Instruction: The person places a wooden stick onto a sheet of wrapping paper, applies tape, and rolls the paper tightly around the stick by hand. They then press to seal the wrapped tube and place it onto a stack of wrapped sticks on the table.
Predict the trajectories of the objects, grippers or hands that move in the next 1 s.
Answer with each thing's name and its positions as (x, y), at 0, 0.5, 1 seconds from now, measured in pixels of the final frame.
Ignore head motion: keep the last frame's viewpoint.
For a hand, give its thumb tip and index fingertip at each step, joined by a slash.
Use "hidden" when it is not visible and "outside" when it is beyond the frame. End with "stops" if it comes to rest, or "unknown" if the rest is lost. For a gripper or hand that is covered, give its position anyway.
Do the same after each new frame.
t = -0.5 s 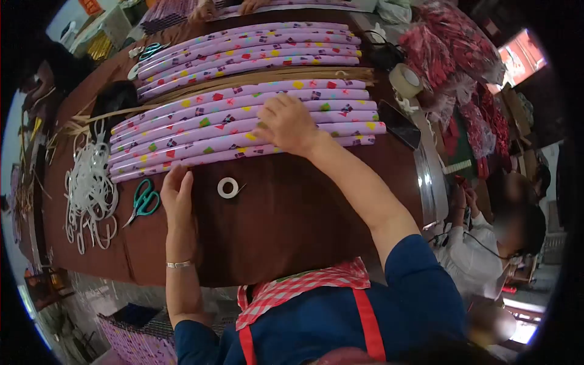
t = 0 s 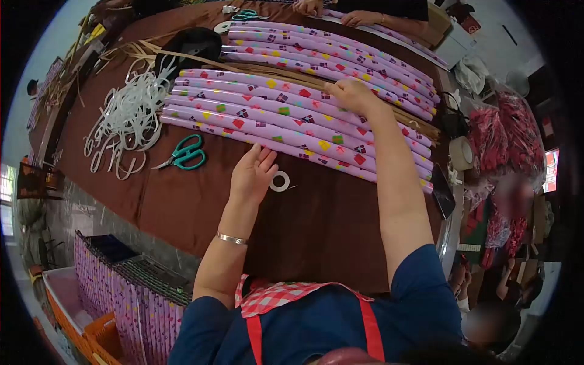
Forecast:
left hand: (255, 142)/(262, 141) (255, 145)/(264, 143) (291, 126)/(289, 125)
right hand: (325, 88)/(334, 96) (318, 92)/(328, 99) (304, 102)/(328, 103)

